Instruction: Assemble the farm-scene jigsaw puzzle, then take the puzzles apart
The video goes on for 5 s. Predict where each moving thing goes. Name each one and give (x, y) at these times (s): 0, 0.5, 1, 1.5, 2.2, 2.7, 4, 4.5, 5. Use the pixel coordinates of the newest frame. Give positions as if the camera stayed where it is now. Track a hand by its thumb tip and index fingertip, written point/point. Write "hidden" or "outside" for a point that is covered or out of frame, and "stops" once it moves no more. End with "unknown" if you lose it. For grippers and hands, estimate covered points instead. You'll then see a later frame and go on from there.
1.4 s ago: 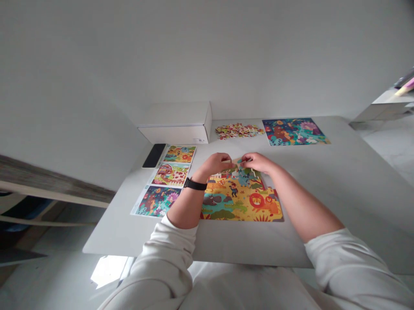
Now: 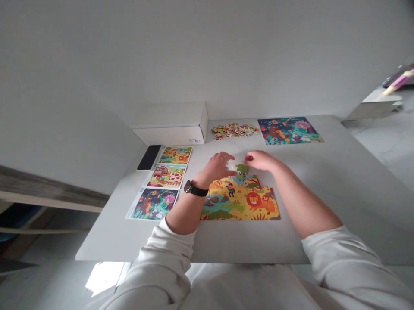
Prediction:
yellow safari animal jigsaw puzzle: (237, 195) (238, 194) (235, 192) (236, 195) (235, 198) (233, 197) (231, 194) (231, 190) (231, 187)
left hand: (233, 172)/(234, 160) (232, 165)/(233, 157) (210, 186)/(210, 173) (210, 189)/(213, 174) (210, 185)/(212, 179) (211, 180)/(212, 176) (225, 187)/(220, 181) (228, 159)/(224, 160) (221, 157)/(219, 157)
right hand: (244, 165)/(245, 163) (254, 185)/(253, 179) (240, 163)/(242, 158) (266, 200)/(260, 188) (260, 199)/(259, 192) (263, 190)/(262, 186) (238, 195)/(240, 189) (228, 167)/(231, 162) (232, 157)/(235, 151)

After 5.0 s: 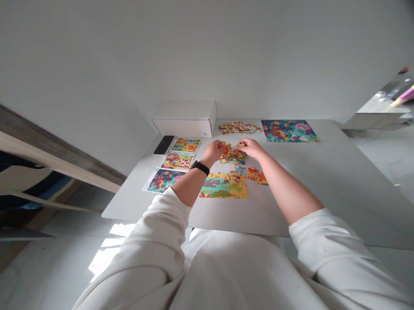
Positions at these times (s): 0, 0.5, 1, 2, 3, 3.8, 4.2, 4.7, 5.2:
left hand: (225, 148)/(223, 148) (237, 179)/(231, 170) (241, 179)/(240, 166) (230, 150)/(226, 146) (212, 157)/(214, 149) (208, 199)/(215, 175) (221, 195)/(222, 171) (225, 187)/(225, 167) (221, 171)/(227, 163)
right hand: (235, 149)/(237, 145) (251, 175)/(255, 169) (264, 184)/(262, 175) (260, 183)/(259, 174) (259, 173)/(257, 164) (240, 204)/(240, 191) (253, 200)/(249, 184) (252, 187)/(247, 178) (246, 187)/(247, 175)

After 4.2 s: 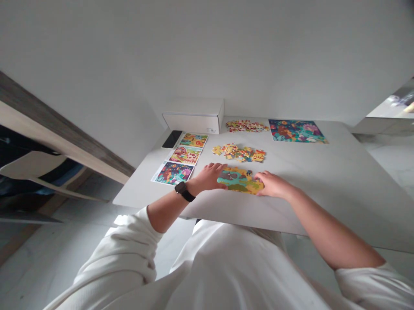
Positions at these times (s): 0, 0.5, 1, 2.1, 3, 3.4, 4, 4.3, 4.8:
yellow safari animal jigsaw puzzle: (238, 173) (240, 170) (240, 170) (241, 168) (239, 160) (238, 156) (245, 155) (241, 154) (240, 153)
left hand: (226, 189)/(228, 166) (229, 182)/(231, 162) (227, 166)/(233, 159) (239, 186)/(242, 171) (223, 185)/(227, 176) (217, 167)/(215, 162) (231, 155)/(231, 146) (232, 157)/(231, 146) (233, 155)/(234, 146)
right hand: (257, 196)/(253, 181) (257, 183)/(252, 174) (250, 183)/(252, 172) (249, 198)/(246, 186) (258, 186)/(253, 178) (240, 192)/(237, 182) (239, 182)/(237, 177) (248, 153)/(249, 145) (251, 156)/(246, 145)

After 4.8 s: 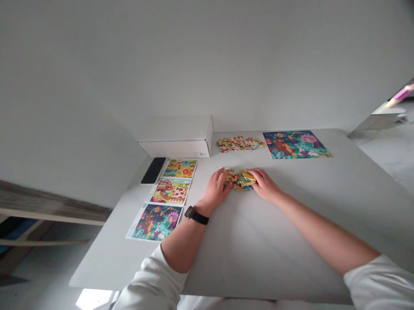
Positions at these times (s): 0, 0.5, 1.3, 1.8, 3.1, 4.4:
yellow safari animal jigsaw puzzle: (239, 180) (239, 180) (240, 181) (235, 178) (217, 165) (222, 168)
dark blue forest animal jigsaw puzzle: (296, 145) (296, 145) (296, 145) (296, 145) (309, 163) (248, 214)
left hand: (231, 184)/(231, 172) (230, 181)/(232, 172) (236, 192)/(237, 176) (235, 190)/(233, 173) (247, 177)/(244, 167) (232, 183)/(228, 184)
right hand: (252, 182)/(244, 169) (249, 187)/(242, 173) (247, 187)/(242, 174) (239, 188)/(234, 170) (297, 180)/(297, 168) (266, 185)/(264, 184)

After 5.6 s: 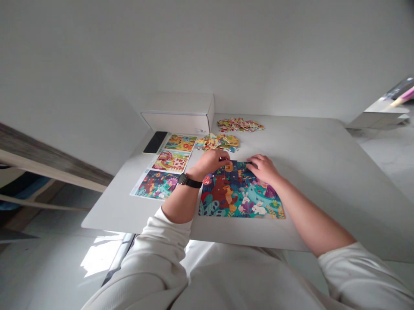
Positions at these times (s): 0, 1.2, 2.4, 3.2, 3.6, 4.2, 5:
dark blue forest animal jigsaw puzzle: (240, 189) (240, 191) (240, 192) (241, 195) (242, 197) (245, 199) (248, 200)
left hand: (230, 162)/(228, 163) (230, 161)/(228, 163) (209, 180)/(210, 167) (208, 185)/(208, 177) (208, 183)/(210, 173) (221, 185)/(224, 172) (220, 211)/(222, 206)
right hand: (248, 164)/(246, 162) (240, 175)/(237, 169) (240, 170)/(237, 167) (268, 188)/(267, 173) (271, 183)/(269, 173) (268, 178)/(267, 173) (268, 213)/(259, 206)

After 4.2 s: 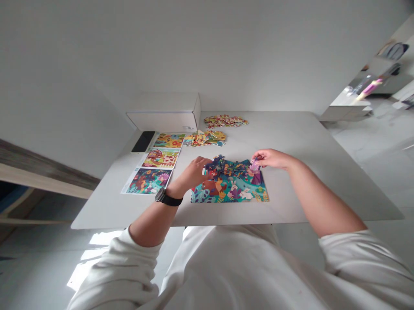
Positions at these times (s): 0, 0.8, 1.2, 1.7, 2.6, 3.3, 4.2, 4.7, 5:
left hand: (211, 175)/(212, 164) (210, 199)/(213, 194) (208, 191)/(210, 189) (204, 192)/(208, 191) (221, 192)/(222, 179) (219, 172)/(222, 169) (219, 171)/(222, 162) (222, 177)/(222, 173) (237, 174)/(234, 172)
right hand: (253, 166)/(252, 162) (254, 196)/(246, 191) (252, 191)/(245, 191) (251, 188)/(243, 191) (233, 183)/(231, 178) (241, 174)/(238, 170) (253, 187)/(249, 187) (259, 172)/(255, 172) (246, 166)/(243, 167)

